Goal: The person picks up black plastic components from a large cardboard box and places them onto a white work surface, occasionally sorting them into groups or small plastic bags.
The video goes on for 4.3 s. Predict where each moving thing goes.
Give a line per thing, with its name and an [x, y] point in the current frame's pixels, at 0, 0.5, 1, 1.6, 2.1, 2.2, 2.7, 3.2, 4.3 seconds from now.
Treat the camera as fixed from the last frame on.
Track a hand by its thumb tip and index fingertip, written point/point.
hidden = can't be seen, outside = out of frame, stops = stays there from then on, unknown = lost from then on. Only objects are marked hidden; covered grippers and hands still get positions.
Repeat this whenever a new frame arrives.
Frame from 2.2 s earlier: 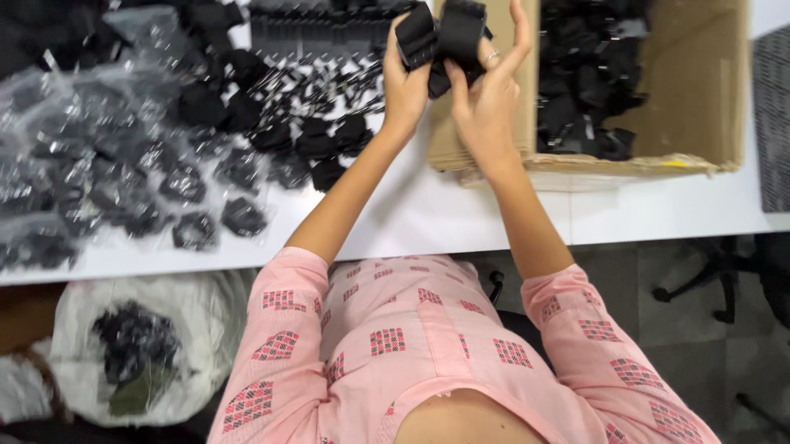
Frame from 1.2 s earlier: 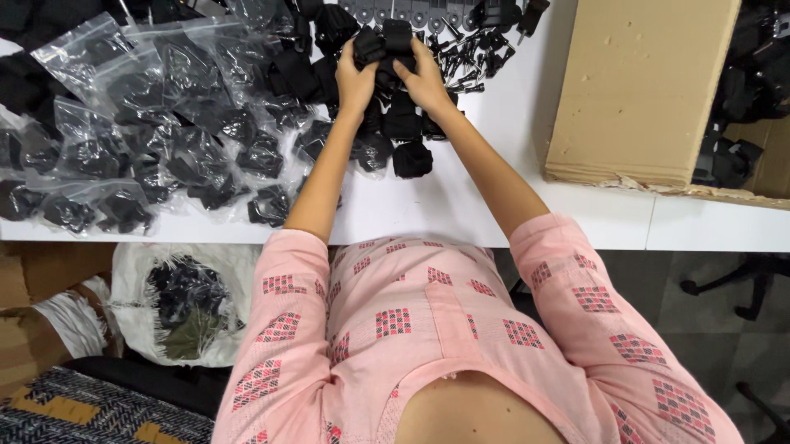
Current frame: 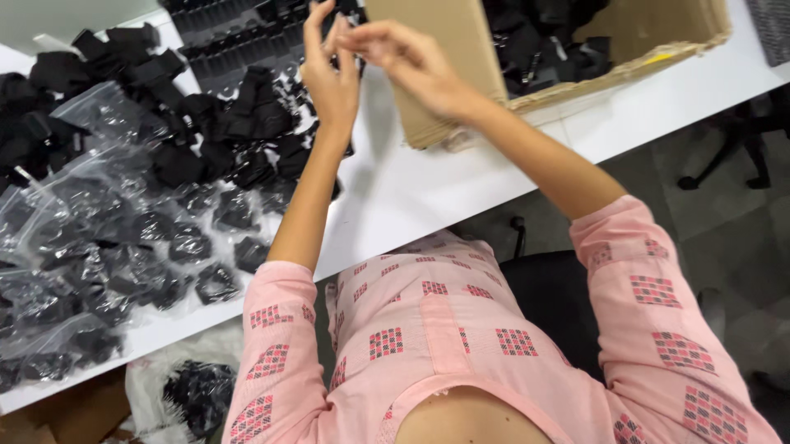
left hand: [338, 31]/[324, 7] outside unknown
right hand: [374, 62]/[351, 38] outside outside outside outside outside outside outside outside

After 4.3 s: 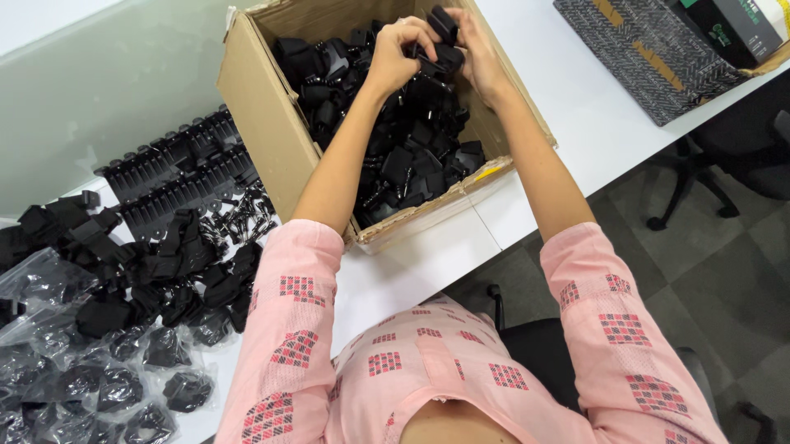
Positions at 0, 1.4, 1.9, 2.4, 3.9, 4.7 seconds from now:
black strap mount bundle with grey plate: [442, 43] [193, 228] [182, 295] [193, 287] [181, 262] [181, 262]
left hand: [417, 66]/[429, 57] [149, 208]/[169, 203] [175, 275]/[177, 271] [202, 277]/[186, 269] [430, 33]/[417, 46] [423, 44]/[406, 33]
right hand: [470, 15]/[444, 14] [264, 216]/[238, 184] [221, 286]/[186, 270] [223, 280]/[188, 266] [419, 56]/[431, 48] [425, 95]/[423, 46]

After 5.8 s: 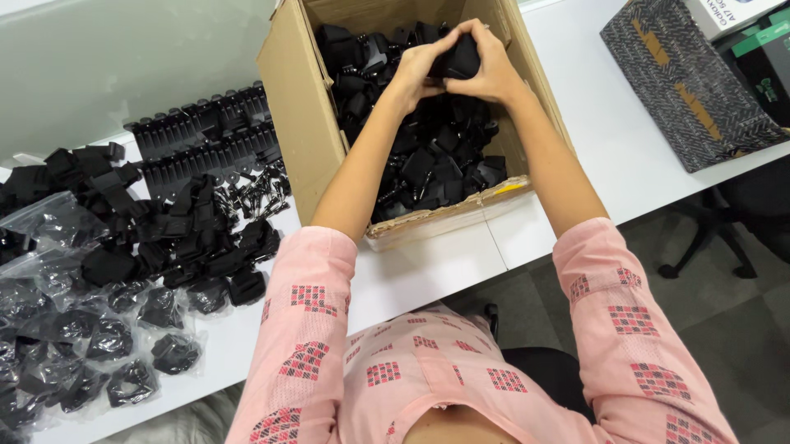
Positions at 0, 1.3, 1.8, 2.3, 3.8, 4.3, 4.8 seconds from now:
black rolled strap mount: [457, 57] [449, 52] [430, 57] [297, 125] [241, 308] [223, 285] [223, 285]
left hand: [448, 31]/[455, 46] [441, 35]/[443, 42] [419, 51]/[411, 51] [258, 130]/[253, 134] [218, 314]/[207, 318] [197, 281]/[197, 281] [290, 188]/[290, 183]
right hand: [448, 84]/[456, 36] [450, 50]/[449, 48] [435, 50]/[437, 58] [300, 128]/[307, 131] [241, 312]/[245, 293] [209, 301]/[199, 280] [298, 213]/[287, 185]

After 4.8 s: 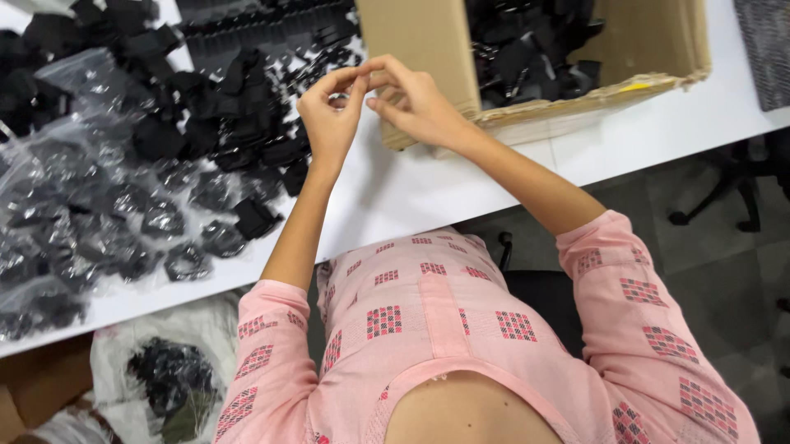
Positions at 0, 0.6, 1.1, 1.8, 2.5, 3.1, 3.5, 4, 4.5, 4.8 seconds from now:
left hand: [363, 74]/[362, 69] outside outside outside outside outside outside outside outside outside
right hand: [371, 102]/[364, 67] outside outside outside outside outside outside outside outside outside

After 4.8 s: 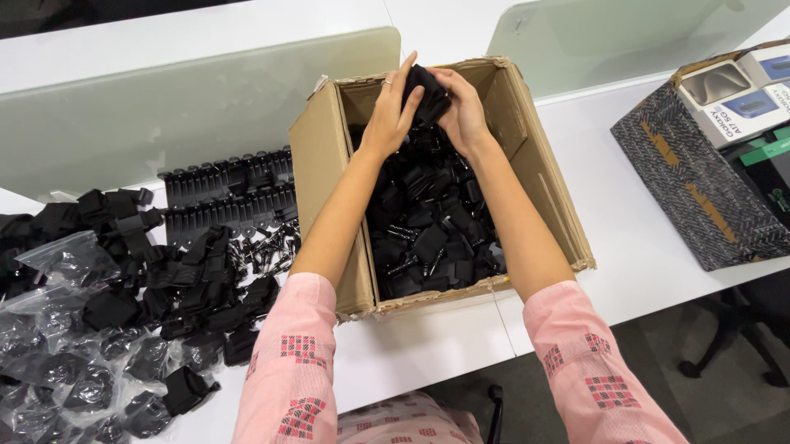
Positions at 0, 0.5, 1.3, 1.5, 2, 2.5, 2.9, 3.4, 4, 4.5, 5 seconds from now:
black folded strap mount: [425, 95] [420, 99] [257, 181] [210, 207] [99, 291] [151, 306] stops
left hand: [421, 87]/[413, 50] [425, 86]/[414, 76] [268, 133]/[256, 139] unknown
right hand: [449, 76]/[428, 72] [447, 79]/[444, 54] [291, 137]/[292, 125] [248, 156]/[254, 151] [141, 249]/[152, 240] [169, 286]/[179, 271] [175, 258]/[172, 242] unknown

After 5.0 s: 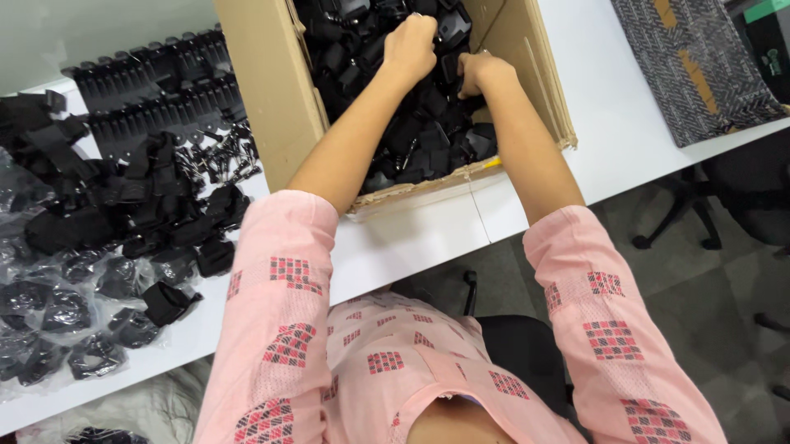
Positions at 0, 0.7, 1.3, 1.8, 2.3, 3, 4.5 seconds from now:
black strap mount with loose end: hidden [448, 11] outside outside outside outside outside
left hand: [428, 45]/[428, 36] outside/[428, 6] outside outside outside [469, 5]/outside outside
right hand: [460, 102]/[463, 70] [457, 21]/[458, 5] [445, 8]/outside outside [437, 24]/outside outside outside

